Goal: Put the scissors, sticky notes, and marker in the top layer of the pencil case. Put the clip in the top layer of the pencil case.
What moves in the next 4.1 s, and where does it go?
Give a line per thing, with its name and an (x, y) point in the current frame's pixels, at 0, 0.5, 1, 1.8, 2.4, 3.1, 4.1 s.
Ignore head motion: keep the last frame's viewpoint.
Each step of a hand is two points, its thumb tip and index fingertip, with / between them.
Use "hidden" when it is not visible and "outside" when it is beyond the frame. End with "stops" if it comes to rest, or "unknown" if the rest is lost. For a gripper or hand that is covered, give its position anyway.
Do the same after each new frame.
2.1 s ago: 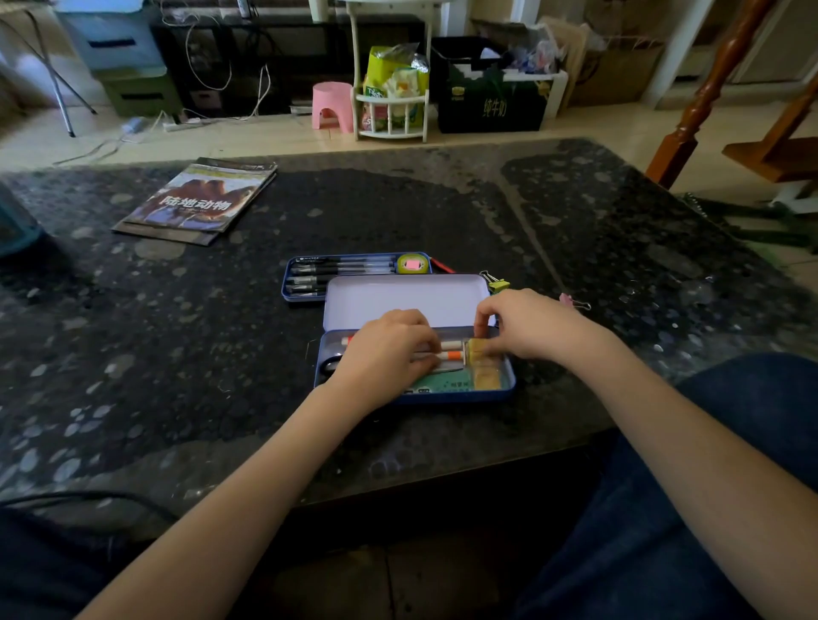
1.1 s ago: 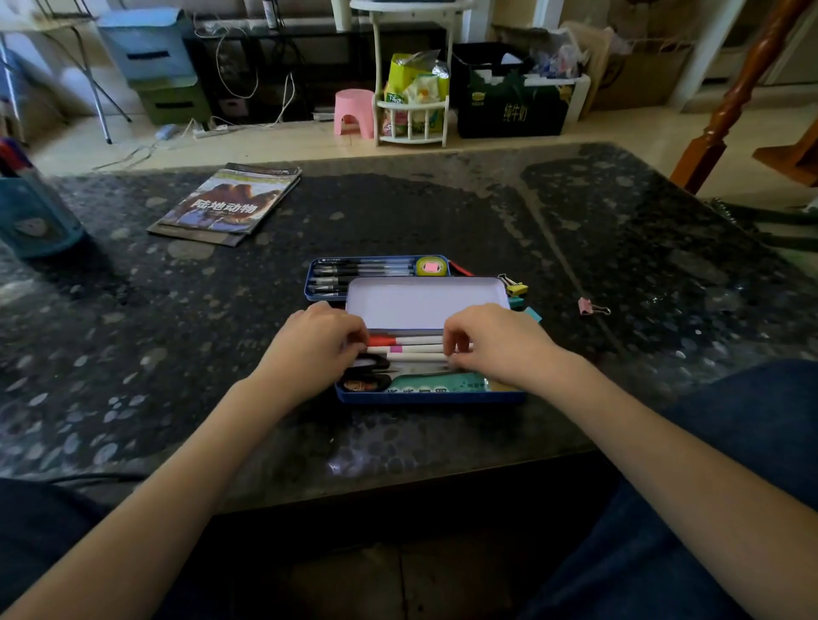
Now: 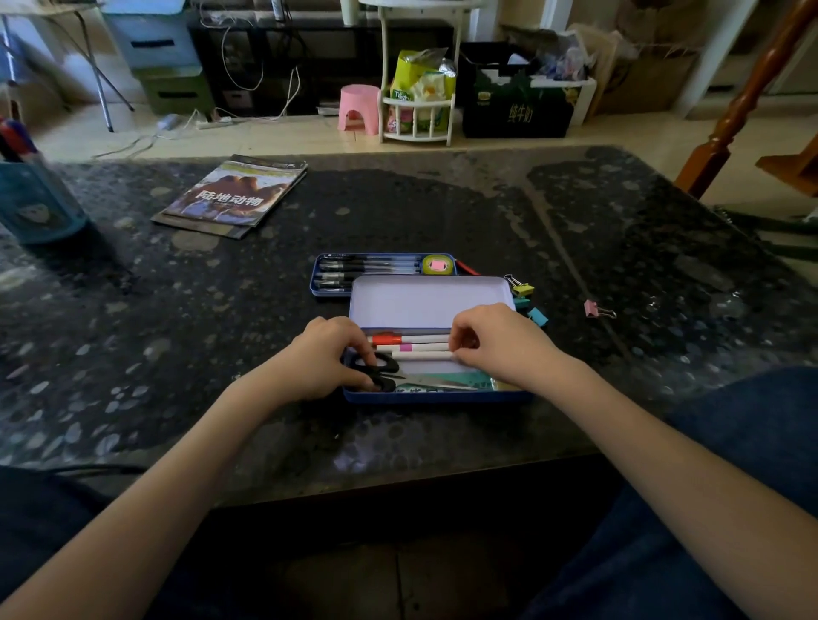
white marker with orange end: (423, 355) (424, 355) (432, 356) (445, 356) stops
yellow binder clip: (521, 288) (521, 288) (521, 288) (521, 288) (521, 288) (470, 358) (476, 375)
left hand: (376, 388)/(377, 368) (369, 382)/(382, 367) (390, 365)/(398, 359) (399, 366)/(408, 355) (386, 338)/(393, 353) (365, 345)/(374, 330) (373, 346)/(375, 331)
right hand: (450, 351)/(451, 351) (449, 352)/(449, 351) (452, 358)/(454, 353) (474, 344)/(481, 339) (538, 286)/(526, 258) (472, 360)/(460, 353) (570, 295)/(550, 271)

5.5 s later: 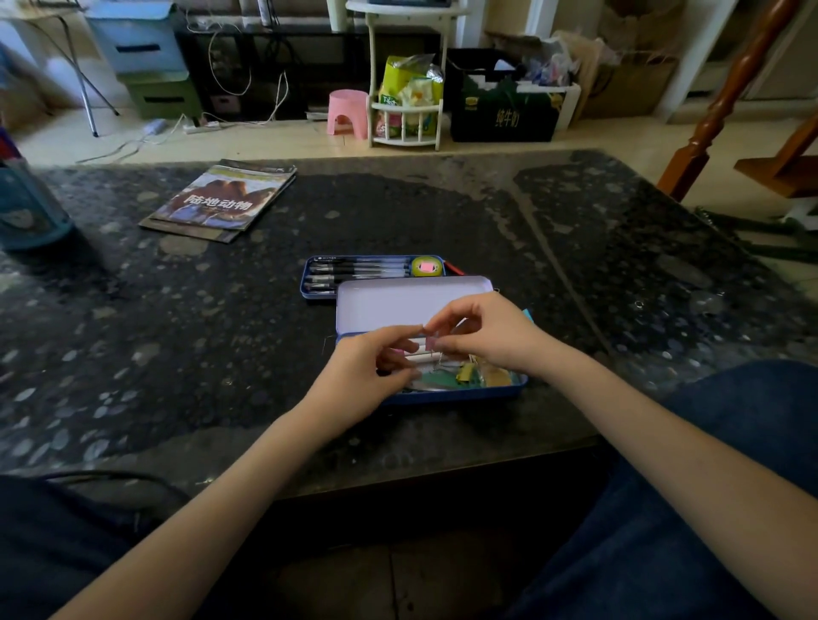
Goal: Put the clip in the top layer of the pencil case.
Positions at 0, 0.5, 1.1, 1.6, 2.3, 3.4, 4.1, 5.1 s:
pink binder clip: (431, 343) (443, 366) (447, 364) (459, 358) stops
teal green binder clip: (507, 306) (507, 306) (508, 308) (508, 310) hidden (451, 341) (459, 336) (426, 327)
left hand: (413, 373)/(427, 328) (409, 373)/(432, 347) (435, 378)/(454, 359) (442, 380)/(462, 353) (444, 381)/(461, 362) (420, 365)/(431, 359) (406, 364)/(425, 352) (413, 352)/(412, 356)
right hand: (430, 347)/(425, 330) (436, 361)/(433, 340) (478, 324)/(470, 318) (521, 320)/(509, 291) (507, 302)/(506, 299) (455, 339)/(450, 335) (447, 353)/(442, 328) (427, 334)/(425, 318)

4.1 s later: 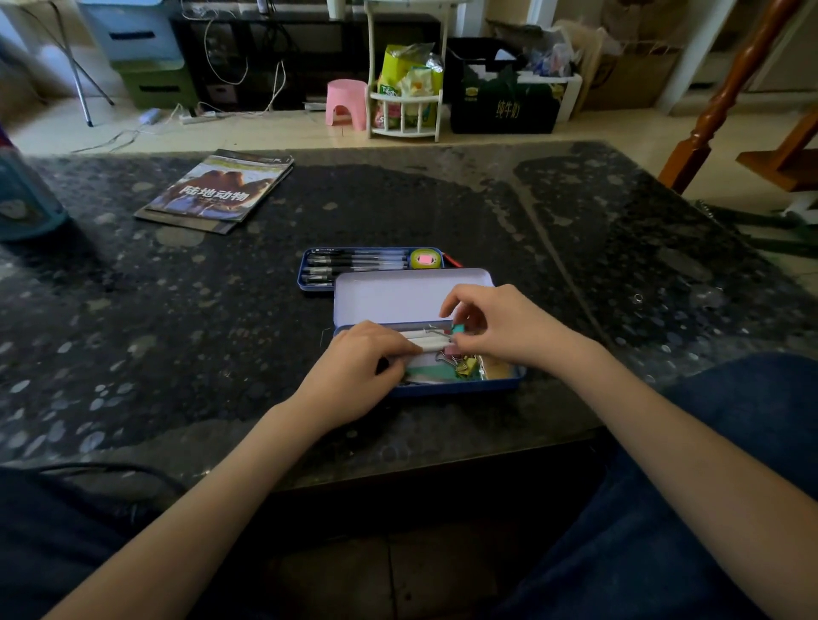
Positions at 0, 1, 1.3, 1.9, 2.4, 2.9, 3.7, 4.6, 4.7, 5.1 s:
teal green binder clip: (458, 329) (425, 320) (422, 333) (415, 363) stops
light blue binder clip: (524, 309) (524, 309) (524, 309) (522, 310) (524, 309) (503, 325) (441, 369) stops
left hand: (404, 357)/(423, 345) (411, 345)/(410, 349) (396, 346)/(405, 346) (412, 366)/(421, 357) (411, 365)/(416, 358) (409, 358)/(413, 361) (409, 361)/(421, 347) (433, 376)/(443, 357) (425, 364)/(432, 352) (422, 360)/(431, 354)
right hand: (446, 346)/(441, 321) (425, 327)/(424, 311) (413, 351)/(403, 350) (532, 306)/(509, 283) (528, 308)/(514, 294) (445, 352)/(442, 343) (453, 323)/(446, 328) (453, 350)/(449, 351) (455, 356)/(447, 356) (463, 322)/(456, 329)

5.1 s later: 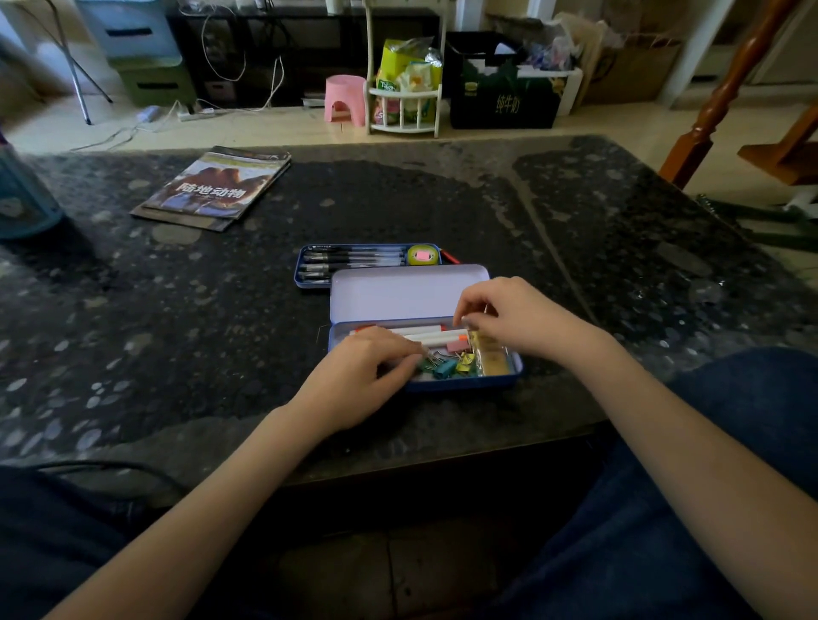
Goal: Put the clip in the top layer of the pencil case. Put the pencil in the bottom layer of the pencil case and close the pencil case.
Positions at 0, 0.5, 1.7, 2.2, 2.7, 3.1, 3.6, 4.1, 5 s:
blue hinged pencil case: (418, 323) (418, 327) (401, 326) (391, 325) (378, 332) (378, 332) (332, 337) (328, 337) (356, 313)
blue inner tray with pens: (368, 263) (368, 263) (368, 263) (368, 263) (368, 263) (368, 263) (366, 261) (369, 261) (372, 246)
left hand: (418, 357)/(427, 351) (338, 319)/(340, 296) (335, 335)/(322, 310) (320, 334)/(310, 307) (304, 345)/(278, 296) (297, 345)/(296, 318) (245, 351)/(243, 321) (249, 344)/(229, 368) (273, 307)/(265, 334)
right hand: (460, 318)/(452, 325) (484, 304)/(485, 302) (476, 291)/(473, 302) (475, 269)/(471, 264) (485, 276)/(482, 270) (476, 261)/(465, 256) (400, 268)/(391, 228) (402, 285)/(391, 237) (419, 279)/(395, 213)

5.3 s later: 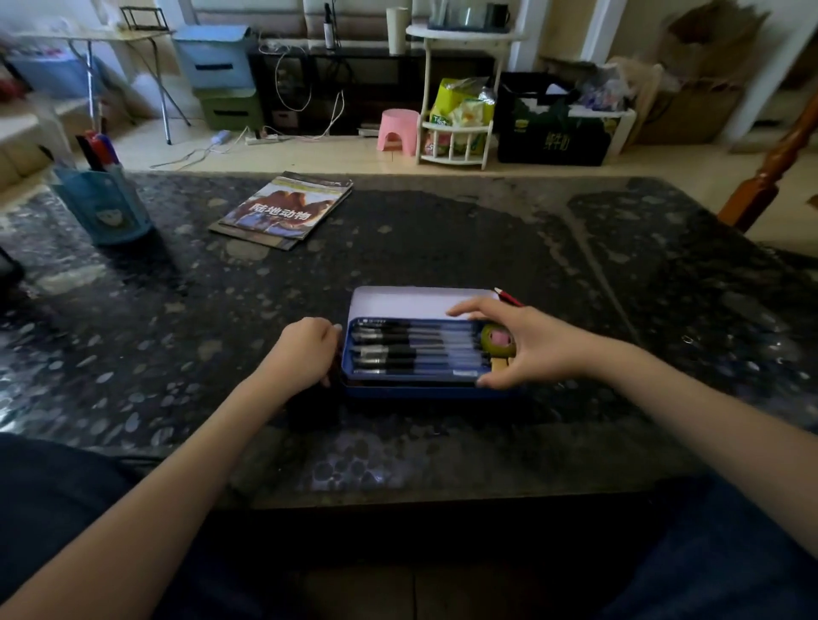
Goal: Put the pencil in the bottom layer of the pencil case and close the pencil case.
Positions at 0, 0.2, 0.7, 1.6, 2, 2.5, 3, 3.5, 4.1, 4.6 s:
red pencil: (514, 300) (514, 300) (514, 300) (530, 298) (465, 320) (430, 370) (411, 381) (411, 384) (416, 373) (421, 355)
left hand: (337, 320)/(336, 350) (366, 333)/(352, 325) (382, 389)/(374, 320) (386, 378)/(379, 323) (384, 376)/(389, 329) (378, 376)/(375, 364) (379, 376)/(377, 361) (373, 387)/(373, 363) (373, 388)/(375, 375) (380, 386)/(387, 378)
right hand: (476, 378)/(450, 315) (469, 385)/(447, 320) (472, 392)/(447, 314) (536, 292)/(536, 285) (476, 319)/(470, 314) (446, 364)/(438, 361) (431, 379)/(420, 374) (430, 387)/(420, 384) (437, 373)/(429, 371) (444, 356)/(434, 355)

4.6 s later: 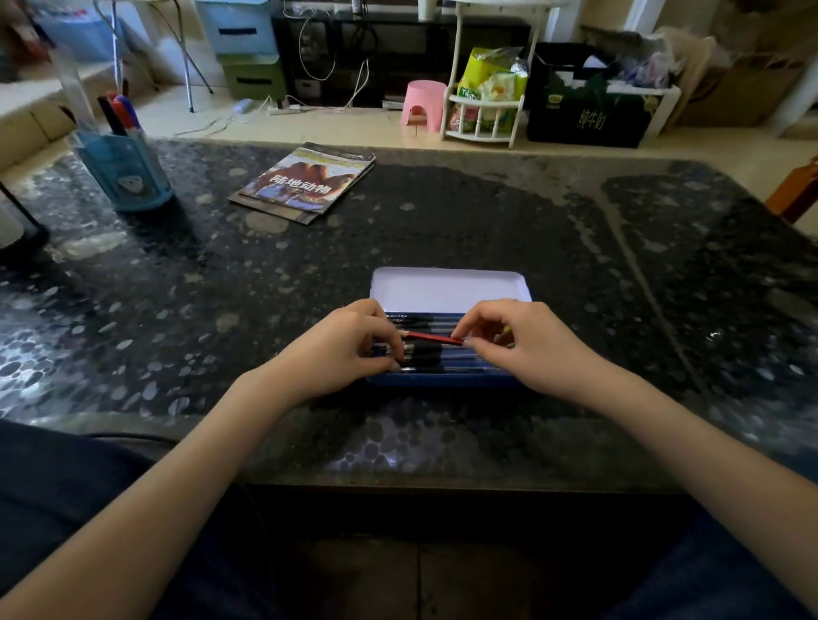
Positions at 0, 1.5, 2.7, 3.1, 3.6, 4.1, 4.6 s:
red pencil: (441, 339) (432, 372) stops
black gel pen: hidden (444, 341) (459, 311) (457, 312) (469, 297) stops
left hand: (397, 368)/(404, 360) (390, 352)/(384, 344) (371, 321)/(383, 302) (356, 326)/(372, 331) (370, 325)/(377, 325) (382, 327)/(373, 329) (389, 340)/(381, 333)
right hand: (464, 341)/(454, 339) (463, 342)/(459, 337) (483, 315)/(468, 309) (481, 312)/(468, 308) (493, 300)/(482, 294) stops

